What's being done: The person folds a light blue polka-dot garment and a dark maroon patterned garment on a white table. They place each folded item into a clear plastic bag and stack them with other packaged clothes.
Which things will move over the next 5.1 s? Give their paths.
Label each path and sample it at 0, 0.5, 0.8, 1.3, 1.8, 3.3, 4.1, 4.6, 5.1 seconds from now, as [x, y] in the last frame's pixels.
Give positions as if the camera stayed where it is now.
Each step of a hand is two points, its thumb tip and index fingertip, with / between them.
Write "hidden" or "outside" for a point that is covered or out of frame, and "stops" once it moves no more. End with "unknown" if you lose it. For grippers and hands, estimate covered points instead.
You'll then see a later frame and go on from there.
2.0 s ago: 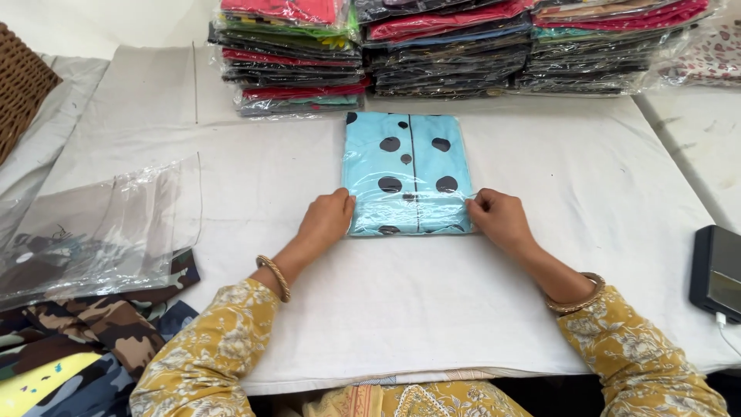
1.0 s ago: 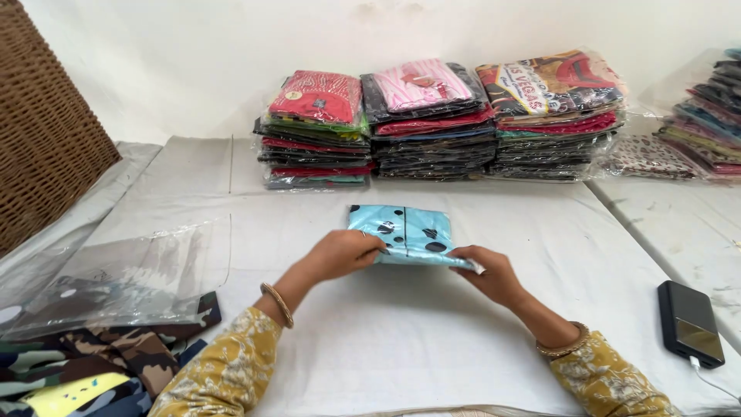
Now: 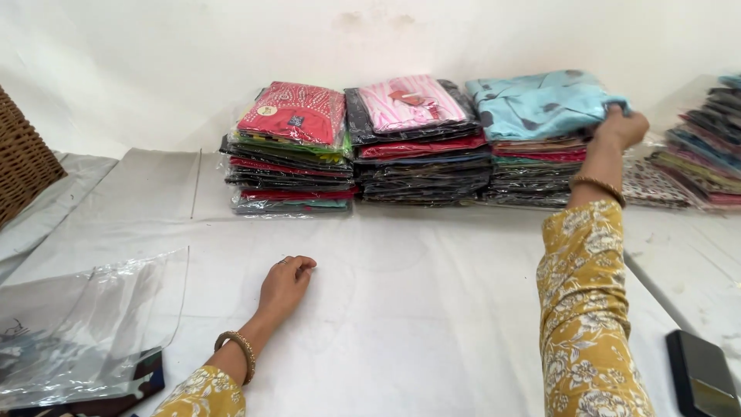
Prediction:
dark maroon patterned dress: hidden hidden hidden outside outside [425, 284] [415, 218] [437, 323] [421, 292]
left hand: [306, 272]/[312, 268] [302, 268]/[306, 264] [305, 269]/[310, 264] [271, 223]/[271, 212] outside [347, 311]/[345, 271] [219, 190]/[233, 177] [175, 169]/[186, 160] [235, 262]/[226, 245]
right hand: [616, 102]/[614, 101] [625, 108]/[646, 113] [527, 129]/[547, 96] [447, 190]/[448, 166] [511, 220]/[516, 184] [610, 205]/[603, 195] [648, 195]/[645, 186] [683, 175]/[682, 163] [537, 249]/[548, 223]

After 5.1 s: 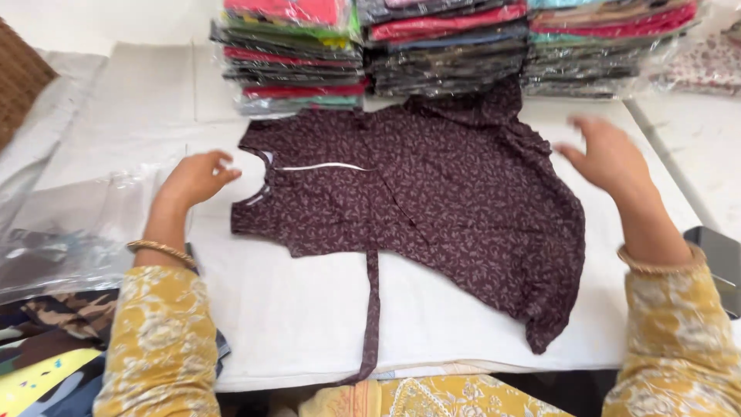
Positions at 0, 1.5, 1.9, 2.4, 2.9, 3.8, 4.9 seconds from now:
dark maroon patterned dress: [428, 197] [412, 200] [401, 188] [411, 184] [411, 186] [406, 191] [414, 194]
left hand: [238, 166]/[227, 148] [255, 149]/[250, 143] [254, 135]/[249, 129] [259, 139]/[259, 132] [252, 134]/[254, 127] [247, 128]/[242, 122] [290, 139]/[285, 126]
right hand: [557, 149]/[573, 120] [490, 106]/[499, 105] [425, 173]/[430, 170] [462, 113]/[439, 89] [524, 106]/[520, 94] [525, 117]/[541, 106] [548, 121]/[559, 125]

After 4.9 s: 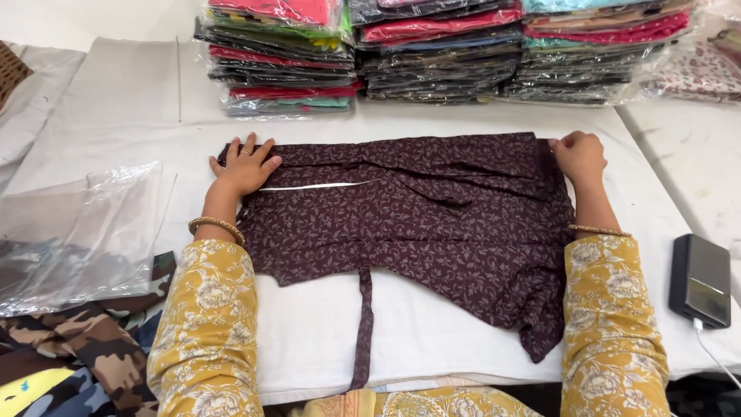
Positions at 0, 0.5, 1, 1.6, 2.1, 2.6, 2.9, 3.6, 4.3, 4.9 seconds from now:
dark maroon patterned dress: [411, 214] [414, 217] [407, 216] [396, 229] [416, 238] [410, 226] [394, 222] [400, 227] [390, 216] [389, 216]
left hand: [278, 158]/[272, 142] [263, 147]/[262, 143] [257, 158]/[253, 152] [303, 205]/[299, 164] [381, 318]/[377, 284] [301, 272]/[323, 249] [257, 262]/[261, 243] [256, 198]/[256, 182] [341, 256]/[340, 220] [344, 260]/[342, 224]
right hand: [552, 140]/[563, 144] [553, 172]/[565, 168] [530, 178]/[541, 160] [416, 260]/[408, 249] [492, 349]/[471, 316] [598, 237]/[584, 222] [541, 184]/[539, 180] [522, 198]/[524, 176] [530, 186]/[527, 161] [523, 181]/[526, 169]

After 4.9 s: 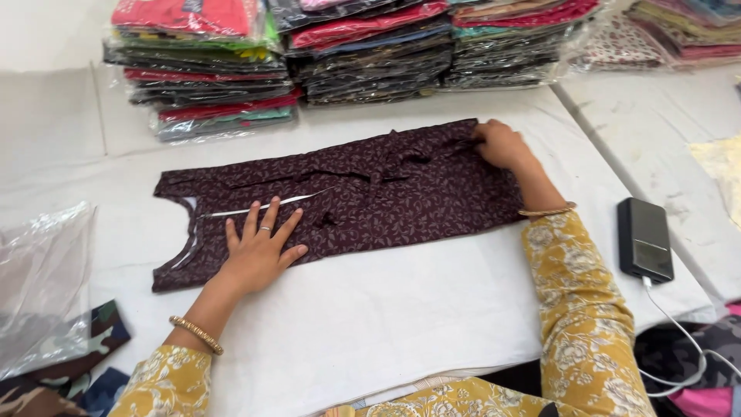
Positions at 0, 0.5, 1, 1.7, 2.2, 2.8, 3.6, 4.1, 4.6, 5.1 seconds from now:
dark maroon patterned dress: [347, 199] [345, 200] [343, 202] [345, 199] [348, 198] [320, 208] [308, 189] [284, 196] [244, 215] [283, 158]
left hand: [305, 247]/[300, 212] [306, 248]/[301, 213] [307, 249]/[301, 214] [308, 247]/[303, 212] [312, 245]/[306, 210] [317, 252]/[309, 215] [445, 201]/[448, 194] [276, 211]/[260, 200] [187, 274]/[150, 271] [151, 159]/[105, 117]
right hand: [472, 151]/[473, 139] [484, 164]/[478, 160] [495, 147]/[494, 134] [479, 126]/[499, 119] [484, 154]/[493, 138] [410, 164]/[396, 144] [439, 151]/[410, 134] [300, 97]/[291, 86] [180, 173]/[171, 162] [362, 70]/[354, 17]

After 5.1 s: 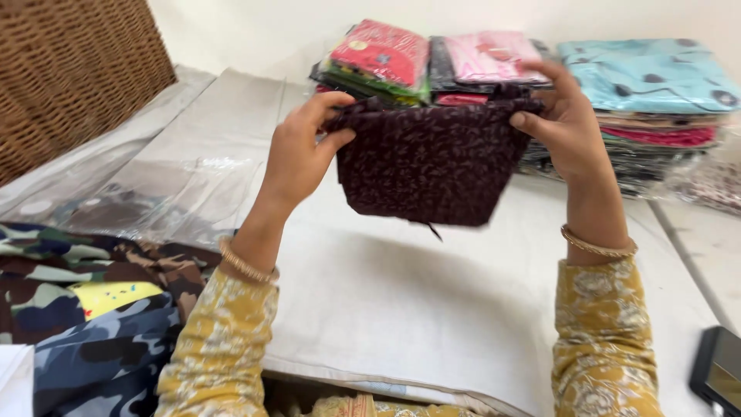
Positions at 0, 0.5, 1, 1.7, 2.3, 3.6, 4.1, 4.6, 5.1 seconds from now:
dark maroon patterned dress: [428, 162] [475, 188] [452, 235] [455, 233] [456, 233] [459, 221] [510, 199] [554, 180] [471, 246]
clear plastic bag: [145, 191] [145, 191] [145, 191] [145, 191] [145, 191] [145, 191] [130, 207] [400, 196] [384, 187]
left hand: [351, 135]/[343, 102] [413, 195]/[418, 188] [394, 209]/[393, 213] [399, 219]/[400, 218] [412, 222]/[403, 207] [441, 222]/[454, 219] [243, 195]/[228, 192] [417, 269]/[422, 250] [402, 223]/[398, 223]
right hand: [504, 121]/[511, 87] [544, 226]/[538, 211] [531, 252]/[527, 243] [512, 247]/[510, 243] [501, 248]/[507, 251] [441, 247]/[454, 233] [511, 207]/[522, 197] [566, 200]/[580, 195] [511, 259]/[509, 244]

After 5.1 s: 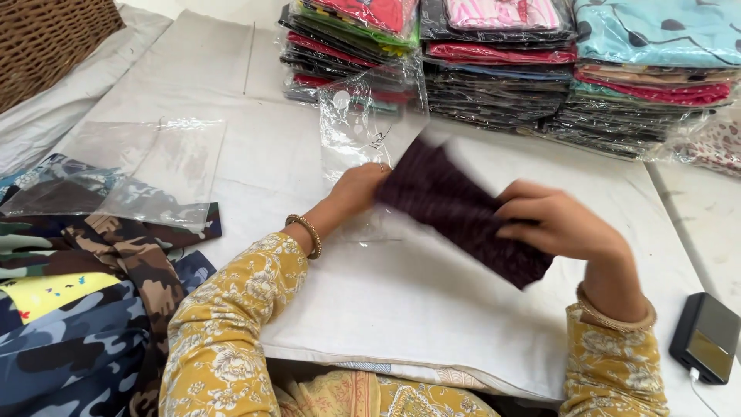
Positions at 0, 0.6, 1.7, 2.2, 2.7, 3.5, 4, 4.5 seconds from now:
dark maroon patterned dress: [463, 211] [477, 220] [462, 154] [479, 147] [480, 188] [440, 206] [430, 186] [429, 195]
clear plastic bag: [368, 145] [354, 141] [385, 49] [442, 70] [457, 154] [405, 178] [405, 167] [405, 174]
left hand: [389, 185]/[384, 184] [391, 200]/[407, 175] [415, 167]/[451, 123] [428, 174]/[489, 139] [446, 254]/[460, 232] [487, 205]/[501, 185] [506, 224]/[505, 213] [506, 240]/[521, 218]
right hand: [506, 224]/[504, 208] [507, 222]/[500, 211] [492, 172]/[493, 164] [512, 167]/[507, 139] [510, 173]/[513, 155] [480, 220]/[480, 215] [467, 215]/[468, 207] [464, 226]/[455, 205]

